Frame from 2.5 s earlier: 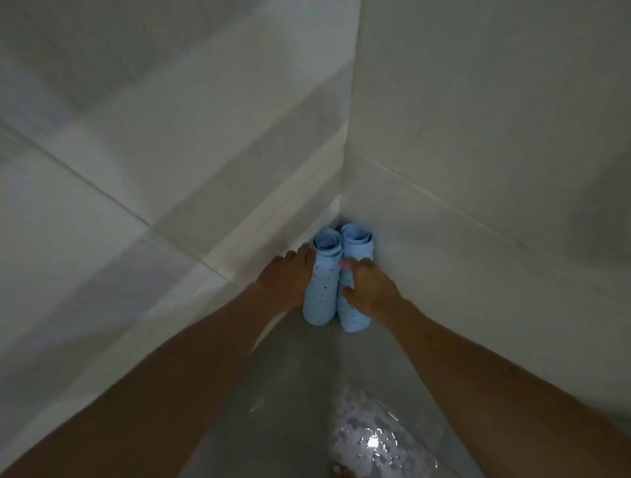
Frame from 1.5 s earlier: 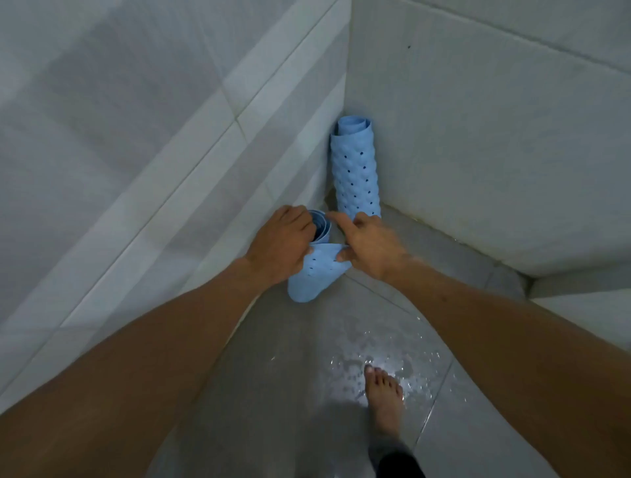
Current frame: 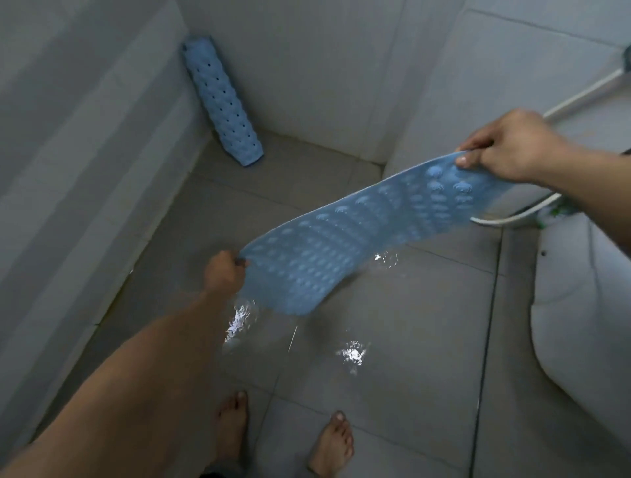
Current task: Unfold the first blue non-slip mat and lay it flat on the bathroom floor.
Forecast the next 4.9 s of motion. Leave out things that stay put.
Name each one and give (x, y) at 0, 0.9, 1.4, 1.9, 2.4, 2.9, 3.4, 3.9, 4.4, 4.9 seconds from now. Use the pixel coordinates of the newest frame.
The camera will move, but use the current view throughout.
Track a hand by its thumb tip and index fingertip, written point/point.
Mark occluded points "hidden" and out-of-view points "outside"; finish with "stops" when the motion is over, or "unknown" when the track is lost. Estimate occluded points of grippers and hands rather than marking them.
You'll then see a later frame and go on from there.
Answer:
blue perforated non-slip mat: (345, 235) (327, 275) (329, 271) (343, 251) stops
left hand: (244, 262)/(239, 266) (280, 208)/(277, 203) (302, 243)/(292, 227) (313, 235)/(303, 216) (318, 228)/(309, 211) (316, 228)/(307, 211) (302, 200)/(298, 183) stops
right hand: (455, 163)/(455, 153) (412, 252)/(414, 249) (361, 265)/(375, 256) (373, 255)/(389, 246) (379, 249)/(395, 241) (378, 250)/(393, 242) (325, 210)/(336, 200) (318, 202)/(327, 194) stops

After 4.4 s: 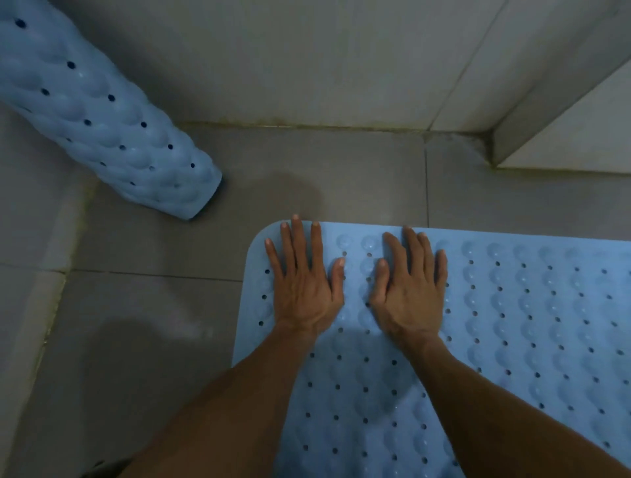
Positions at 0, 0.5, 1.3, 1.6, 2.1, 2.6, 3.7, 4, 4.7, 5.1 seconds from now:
left hand: (339, 261)/(310, 225) (334, 260)/(308, 230) (569, 271)/(522, 239) (562, 270)/(516, 240) (550, 263)/(509, 232) (546, 258)/(517, 242) (446, 378)/(412, 340) (446, 374)/(411, 335) (379, 405)/(351, 353) outside/(367, 451)
right hand: (383, 262)/(395, 236) (382, 260)/(392, 236) (596, 281)/(597, 259) (584, 273)/(596, 263) (597, 263)/(605, 251) (601, 273)/(605, 261) (488, 377)/(496, 351) (487, 376)/(494, 348) (466, 380)/(474, 341) outside

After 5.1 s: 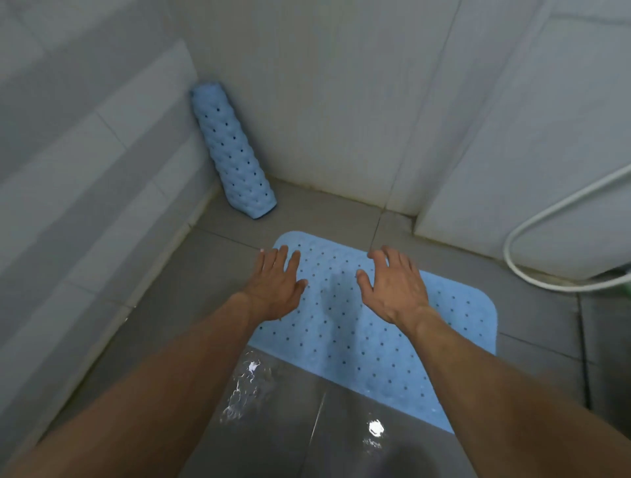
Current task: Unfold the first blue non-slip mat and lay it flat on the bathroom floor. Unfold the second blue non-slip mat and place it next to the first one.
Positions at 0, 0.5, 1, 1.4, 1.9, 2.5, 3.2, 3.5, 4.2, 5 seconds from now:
blue perforated non-slip mat: (233, 151) (233, 151) (233, 151) (233, 151) (233, 146) (287, 162) (359, 268) (277, 304) (207, 465) outside
left hand: (304, 276)/(295, 248) (275, 181)/(262, 146) (187, 148)/(181, 124) (187, 109)/(186, 92) (200, 107)/(197, 103) (258, 112)/(259, 116) (365, 188)/(370, 188) (159, 154)/(185, 153) (27, 351)/(35, 335) (261, 370)/(264, 365)
right hand: (362, 270)/(373, 255) (401, 131)/(410, 125) (282, 118)/(293, 115) (222, 84)/(223, 71) (221, 96)/(215, 85) (300, 112)/(297, 108) (485, 295)/(466, 242) (428, 382)/(426, 337) outside (426, 445)/(445, 450)

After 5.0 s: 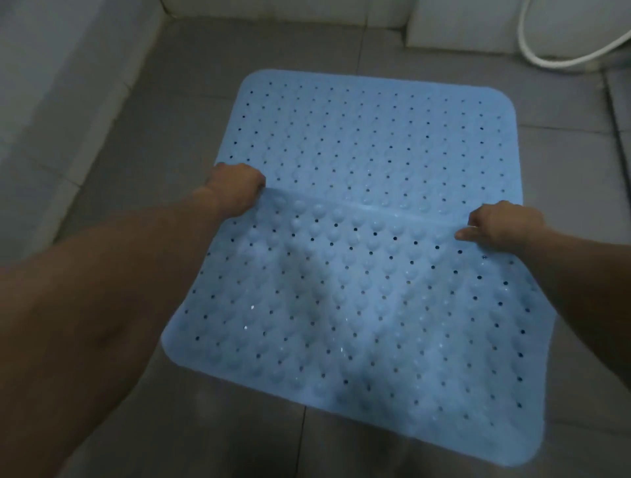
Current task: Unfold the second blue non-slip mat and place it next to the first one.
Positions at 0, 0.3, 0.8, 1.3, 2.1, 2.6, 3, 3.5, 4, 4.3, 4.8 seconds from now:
blue perforated non-slip mat: (365, 313) (361, 304) (336, 314) (338, 310) (347, 303) stops
left hand: (253, 191)/(257, 191) (314, 218)/(318, 192) (299, 256)/(297, 223) (305, 247)/(303, 215) (318, 246)/(308, 210) (320, 246)/(311, 210) (319, 244)/(311, 210) (302, 236)/(295, 206) (267, 223)/(255, 198) stops
right hand: (455, 234)/(476, 233) (420, 218)/(428, 214) (386, 259)/(406, 234) (392, 253)/(422, 230) (391, 253)/(427, 232) (394, 253)/(430, 232) (397, 252)/(434, 231) (392, 252)/(426, 233) (288, 227)/(309, 206) (290, 223)/(309, 205) (294, 225)/(311, 208)

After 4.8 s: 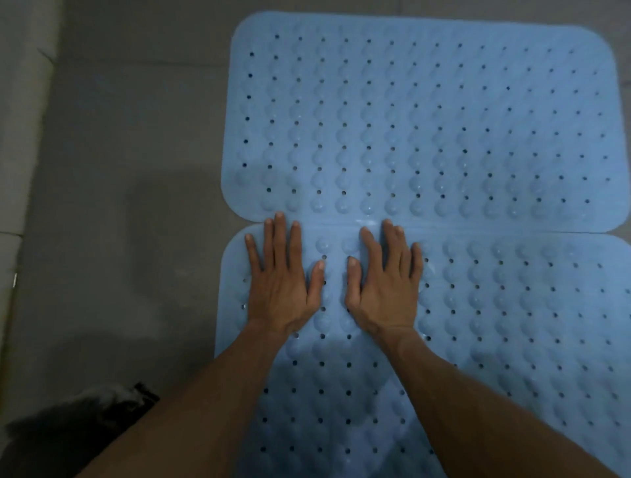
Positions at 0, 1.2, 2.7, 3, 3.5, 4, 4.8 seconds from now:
left hand: (319, 262)/(291, 225) (493, 266)/(458, 232) (534, 289)/(500, 254) (437, 376)/(406, 342) (433, 373)/(407, 342) (432, 369)/(405, 336) outside
right hand: (355, 260)/(372, 231) (548, 265)/(549, 240) (554, 267)/(555, 239) (472, 365)/(484, 332) (467, 367)/(481, 337) (465, 368)/(479, 337) outside

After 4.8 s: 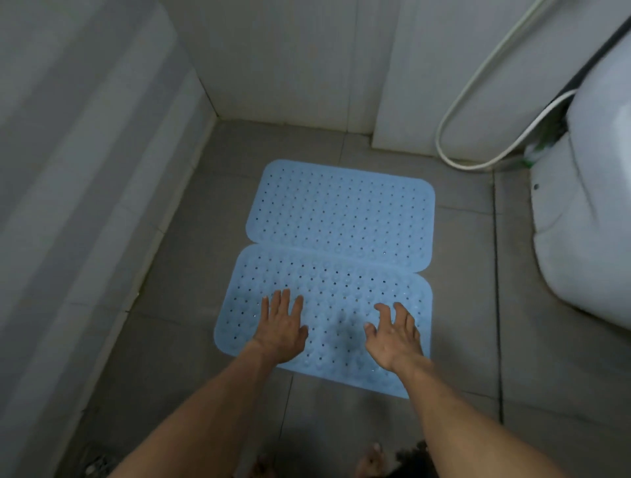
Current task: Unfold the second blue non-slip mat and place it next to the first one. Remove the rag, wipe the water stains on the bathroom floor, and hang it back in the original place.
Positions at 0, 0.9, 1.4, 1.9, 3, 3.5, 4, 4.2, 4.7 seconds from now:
gray-brown rag: hidden hidden hidden hidden hidden hidden outside (80, 290) (200, 319)
left hand: (306, 322)/(297, 292) outside unknown
right hand: (370, 322)/(378, 303) (198, 10)/(248, 20) unknown

